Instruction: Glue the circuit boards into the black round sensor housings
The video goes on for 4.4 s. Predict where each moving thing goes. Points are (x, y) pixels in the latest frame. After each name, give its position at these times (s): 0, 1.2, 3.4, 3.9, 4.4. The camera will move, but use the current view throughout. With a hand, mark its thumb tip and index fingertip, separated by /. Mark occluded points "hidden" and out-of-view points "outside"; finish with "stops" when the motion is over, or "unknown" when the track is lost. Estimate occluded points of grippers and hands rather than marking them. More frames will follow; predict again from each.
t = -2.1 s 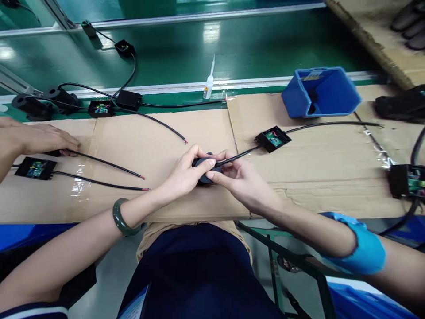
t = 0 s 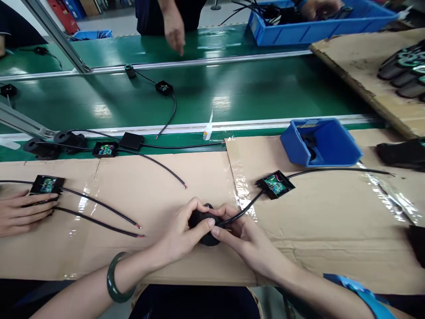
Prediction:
black round sensor housing with cable and control box: (402, 154) (402, 154) (402, 154) (391, 153) (381, 152)
left hand: (213, 220)/(208, 219) (218, 259)/(206, 232) unknown
right hand: (210, 226)/(208, 219) (220, 271)/(205, 229) (119, 211)/(121, 196) unknown

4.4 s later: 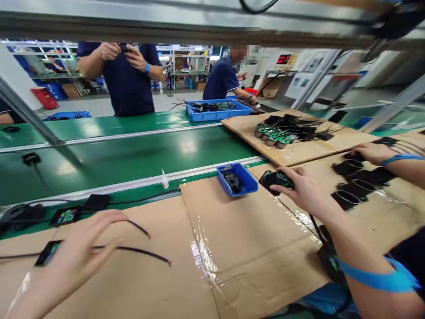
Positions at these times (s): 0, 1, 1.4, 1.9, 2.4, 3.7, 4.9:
black round sensor housing with cable and control box: (276, 181) (181, 252) (164, 256) (158, 261) (170, 262) (174, 268) (175, 267)
small white glue bottle: (165, 181) (165, 181) (165, 181) (168, 179) (210, 240) (203, 269) (193, 269)
left hand: (125, 231)/(132, 219) (187, 273)/(186, 242) (152, 264)/(164, 241) (159, 242)/(162, 246) (174, 283)/(170, 248) (175, 284)/(176, 252) (174, 283)/(175, 252)
right hand: (268, 180)/(271, 172) (258, 267)/(250, 238) (196, 223)/(194, 213) (160, 181)/(163, 180) (209, 239)/(207, 235) (191, 274)/(187, 261) (184, 274)/(176, 259)

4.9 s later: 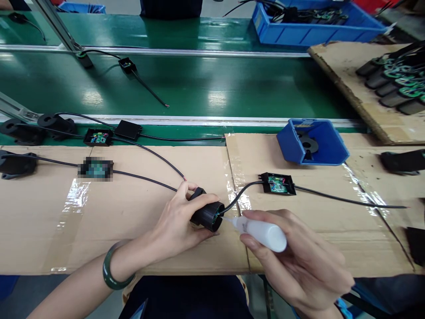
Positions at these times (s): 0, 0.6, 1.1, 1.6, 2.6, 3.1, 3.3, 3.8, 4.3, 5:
black round sensor housing with cable and control box: (207, 211) (207, 212) (207, 211) (212, 215) (213, 216) (221, 186) (218, 180) (217, 181) (219, 182) (227, 182)
small white glue bottle: (262, 233) (262, 237) (274, 233) (271, 230) (266, 226) (270, 116) (218, 112) (208, 121) stops
left hand: (213, 227)/(221, 202) (211, 227)/(220, 201) (213, 229)/(219, 203) (231, 244)/(220, 206) (230, 249)/(220, 206) (235, 206)/(228, 178) (235, 197)/(224, 174) (223, 193)/(231, 169) (224, 195)/(226, 173) (215, 176)/(220, 161)
right hand: (244, 233)/(247, 219) (245, 232)/(246, 221) (256, 233)/(259, 221) unknown

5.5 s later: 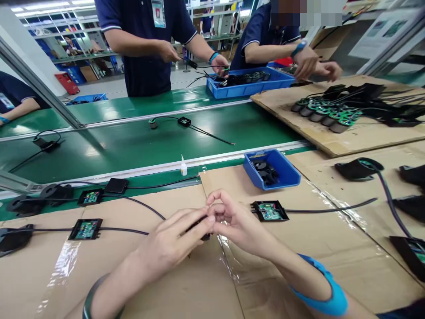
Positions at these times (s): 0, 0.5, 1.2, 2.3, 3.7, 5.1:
black round sensor housing with cable and control box: (203, 229) (198, 222) (199, 219) (201, 229) (201, 256) (197, 255)
black round housing cap: (207, 222) (197, 220) (198, 219) (201, 229) (201, 256) (199, 254)
left hand: (199, 236)/(213, 220) (200, 230)/(201, 221) (206, 229)/(204, 219) (203, 239)/(211, 231) (201, 237)/(208, 239) (205, 274)/(211, 243)
right hand: (204, 223)/(207, 210) (217, 219)/(214, 221) (219, 217)/(214, 221) (209, 240)/(199, 222) (198, 254)/(191, 234) (193, 255)/(189, 233)

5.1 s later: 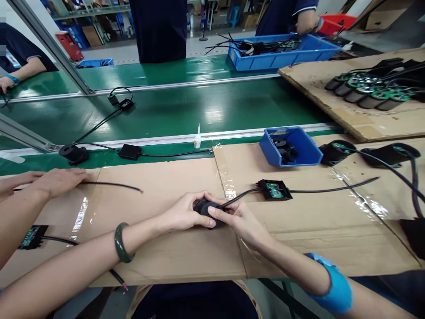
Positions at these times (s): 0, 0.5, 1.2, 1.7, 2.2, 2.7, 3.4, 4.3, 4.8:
left hand: (216, 226)/(222, 205) (217, 224)/(221, 204) (217, 226)/(221, 207) (218, 226)/(220, 201) (217, 218)/(217, 206) (217, 228)/(213, 208) stops
right hand: (208, 210)/(201, 195) (206, 208)/(201, 195) (214, 216)/(203, 197) (209, 210)/(201, 197) (208, 210)/(201, 201) (207, 211)/(199, 201) (211, 207)/(200, 198) (206, 209)/(197, 203) (205, 211)/(197, 203)

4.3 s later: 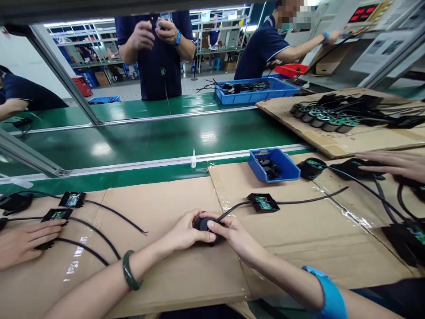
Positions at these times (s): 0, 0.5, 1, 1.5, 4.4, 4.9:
left hand: (216, 239)/(211, 222) (216, 241)/(214, 222) (220, 242)/(221, 220) (220, 242)/(211, 222) unknown
right hand: (206, 221)/(198, 217) (205, 223)/(198, 218) (213, 231)/(200, 221) (207, 223)/(198, 216) (117, 242)/(102, 234) (311, 149)/(315, 142)

